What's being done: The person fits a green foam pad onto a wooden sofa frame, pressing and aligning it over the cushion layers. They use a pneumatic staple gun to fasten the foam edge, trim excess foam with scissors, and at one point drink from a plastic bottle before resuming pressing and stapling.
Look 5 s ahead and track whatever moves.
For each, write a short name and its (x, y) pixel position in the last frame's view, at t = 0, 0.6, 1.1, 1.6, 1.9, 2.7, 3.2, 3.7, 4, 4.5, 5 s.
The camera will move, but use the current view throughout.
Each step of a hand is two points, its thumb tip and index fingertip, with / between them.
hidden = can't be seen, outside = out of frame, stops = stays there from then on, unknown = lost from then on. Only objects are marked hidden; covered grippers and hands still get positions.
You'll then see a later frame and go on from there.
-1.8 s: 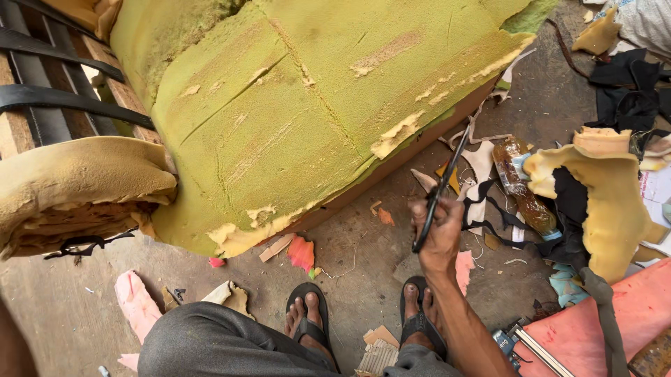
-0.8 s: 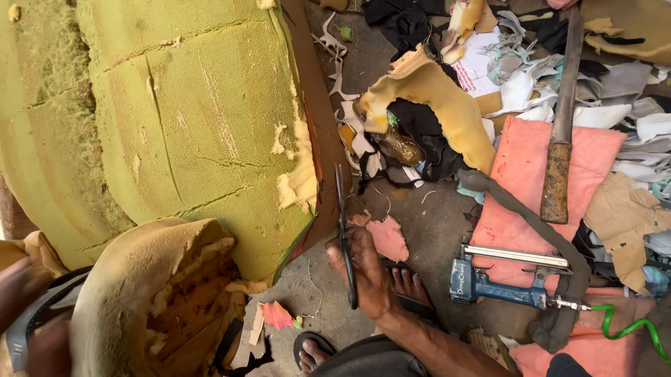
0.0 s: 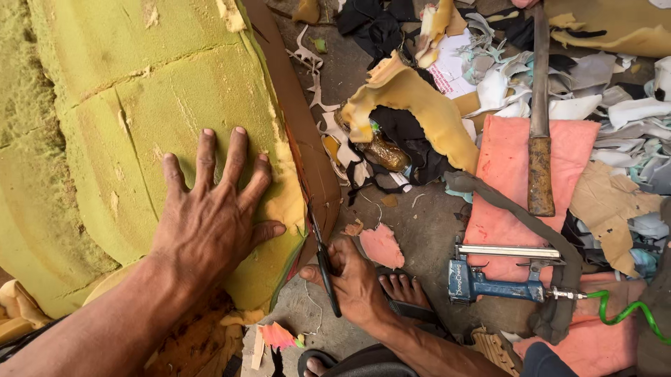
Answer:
black-handled scissors: (322, 257) (323, 227) (329, 210) (339, 186) (342, 258) (324, 259) (330, 251) (326, 213) (329, 224) (323, 207) (312, 269)
left hand: (284, 230)/(266, 154) (290, 227)/(273, 151) (293, 219)/(279, 140) (299, 221)/(283, 137) (300, 230)/(287, 131) (304, 236)/(289, 127) (301, 238)/(286, 129) (295, 244)/(282, 128) (292, 251)/(280, 130) (286, 253)/(272, 129) (291, 248)/(279, 129)
right hand: (303, 274)/(326, 260) (307, 247)/(323, 234) (313, 232)/(330, 219) (327, 212)/(339, 206) (325, 279)/(343, 252) (298, 275)/(329, 262) (306, 260)/(330, 260) (300, 238)/(335, 217) (309, 243)/(329, 228) (301, 227)/(323, 205) (291, 278)/(313, 263)

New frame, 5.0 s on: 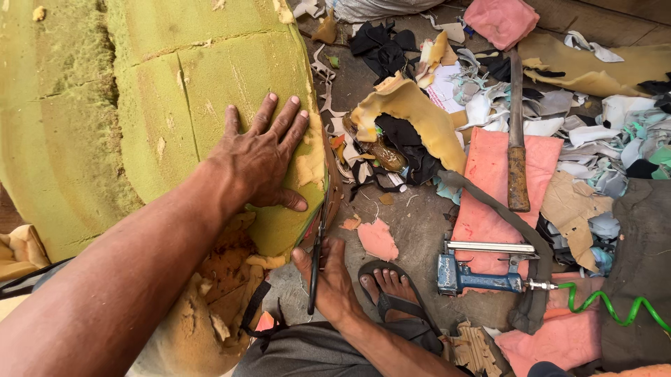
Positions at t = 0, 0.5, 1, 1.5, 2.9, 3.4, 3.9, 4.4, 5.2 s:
black-handled scissors: (318, 247) (327, 237) (373, 237) (347, 233) (332, 179) (313, 127) (319, 109) (315, 95) hidden
left hand: (306, 217)/(306, 113) (308, 211)/(308, 109) (288, 243)/(321, 136) (287, 246)/(323, 136) (280, 82)/(261, 38) (284, 88)/(270, 43) (286, 89)/(273, 44) (288, 85)/(276, 42) (312, 115)/(288, 112)
right hand: (300, 250)/(317, 246) (313, 245)/(324, 244) (390, 269)/(374, 228) (361, 263)/(341, 226) (315, 189)/(327, 192) (296, 136)/(314, 150) (300, 117)/(316, 131) (301, 104)/(314, 120) (438, 153)/(463, 153)

